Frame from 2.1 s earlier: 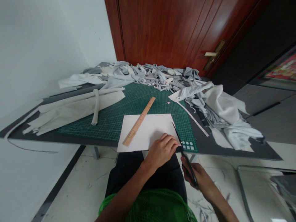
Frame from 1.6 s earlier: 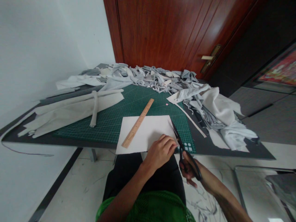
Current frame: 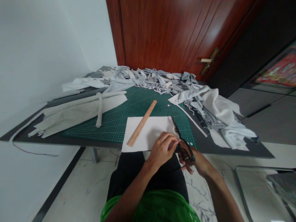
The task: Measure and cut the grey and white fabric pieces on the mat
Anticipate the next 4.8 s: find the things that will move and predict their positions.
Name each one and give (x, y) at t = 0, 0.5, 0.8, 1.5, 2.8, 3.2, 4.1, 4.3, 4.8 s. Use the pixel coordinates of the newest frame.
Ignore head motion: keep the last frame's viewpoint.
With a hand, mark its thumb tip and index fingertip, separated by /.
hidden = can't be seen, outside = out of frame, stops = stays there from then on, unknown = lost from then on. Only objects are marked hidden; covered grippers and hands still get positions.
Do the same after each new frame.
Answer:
black scissors: (181, 141) (181, 140) (181, 140) (183, 139) (183, 140) (185, 139) (182, 138) (181, 133) (180, 132)
right hand: (177, 141)/(179, 156) (177, 142)/(178, 156) (178, 143)/(180, 155) (179, 143)/(183, 158) (178, 147)/(183, 157) (182, 141)/(184, 157) (177, 140)/(186, 154) (177, 134)/(184, 149) (177, 135)/(184, 148)

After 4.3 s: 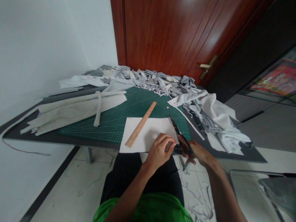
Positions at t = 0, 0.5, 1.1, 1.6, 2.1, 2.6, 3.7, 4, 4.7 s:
black scissors: (180, 136) (179, 135) (179, 134) (179, 135) (179, 134) (204, 120) (194, 101) (184, 97) (171, 96)
thin white fabric strip: hidden hidden hidden hidden hidden (179, 132) (179, 120) (147, 100) (132, 94)
left hand: (175, 143)/(175, 145) (175, 143)/(175, 145) (175, 144)/(175, 145) (174, 143)/(175, 145) (175, 143)/(175, 146) (177, 143)/(177, 144) (173, 122)/(171, 124) (147, 96)/(147, 102) (155, 110)/(160, 106)
right hand: (176, 136)/(182, 152) (176, 137)/(182, 150) (176, 135)/(181, 149) (174, 140)/(182, 149) (176, 134)/(180, 147) (195, 128)/(200, 139) (178, 107)/(179, 107) (171, 103)/(171, 105) (166, 106)/(167, 107)

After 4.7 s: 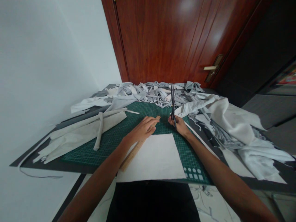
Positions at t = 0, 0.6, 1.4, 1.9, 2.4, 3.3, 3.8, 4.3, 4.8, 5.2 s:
black scissors: (173, 109) (173, 113) (165, 119) (169, 119) (174, 114) (181, 111) (173, 123) (173, 124) stops
white rectangular fabric piece: (152, 157) (152, 157) (152, 157) (152, 156) (152, 156) (157, 151) (160, 149) (162, 152) stops
wooden ruler: (140, 142) (137, 141) (129, 124) (123, 127) stops
left hand: (156, 127)/(161, 122) (141, 124)/(149, 118) (140, 125)/(147, 125) (136, 137)/(138, 132) (168, 141)/(164, 131) unknown
right hand: (167, 120)/(170, 121) (164, 125)/(166, 129) (168, 129)/(173, 128) (175, 129)/(178, 127) (176, 125)/(180, 125) (181, 122)/(185, 122) (181, 128)/(183, 123) (182, 128)/(185, 123) stops

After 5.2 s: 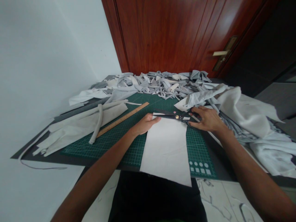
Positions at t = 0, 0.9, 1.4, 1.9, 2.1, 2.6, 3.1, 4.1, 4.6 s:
left hand: (163, 119)/(163, 121) (163, 119)/(161, 123) (163, 119)/(162, 123) (162, 118)/(162, 122) (162, 118)/(162, 122) (162, 119)/(162, 122) (161, 118)/(160, 123) (161, 117)/(158, 123) (162, 118)/(155, 125)
right hand: (188, 121)/(191, 115) (188, 120)/(192, 116) (188, 120)/(192, 117) (189, 121)/(192, 118) stops

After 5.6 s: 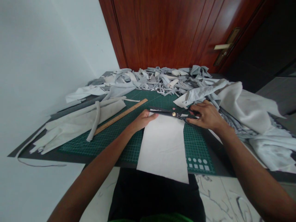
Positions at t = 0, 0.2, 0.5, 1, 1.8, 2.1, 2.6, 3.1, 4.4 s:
left hand: (160, 115)/(155, 122) (160, 115)/(156, 121) (160, 115)/(157, 120) (160, 114)/(158, 119) (159, 114)/(158, 119) (159, 114)/(155, 120) (159, 114)/(157, 119) (158, 113)/(156, 119) (161, 114)/(160, 115)

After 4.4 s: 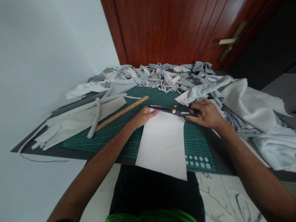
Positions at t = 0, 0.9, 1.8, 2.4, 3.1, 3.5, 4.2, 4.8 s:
black scissors: (175, 111) (175, 112) (175, 111) (182, 106) (184, 108) (181, 109) stops
white rectangular fabric piece: (162, 141) (162, 141) (162, 142) (161, 135) (159, 134) stops
left hand: (162, 111)/(161, 112) (160, 112)/(160, 115) (161, 111)/(160, 115) (155, 103)/(158, 110) (157, 103)/(159, 105) stops
right hand: (186, 117)/(193, 115) (186, 116)/(192, 115) (186, 116)/(192, 114) (191, 113)/(198, 112) (193, 113)/(200, 110) (190, 113)/(197, 110) (188, 114)/(194, 110) (188, 114)/(195, 111)

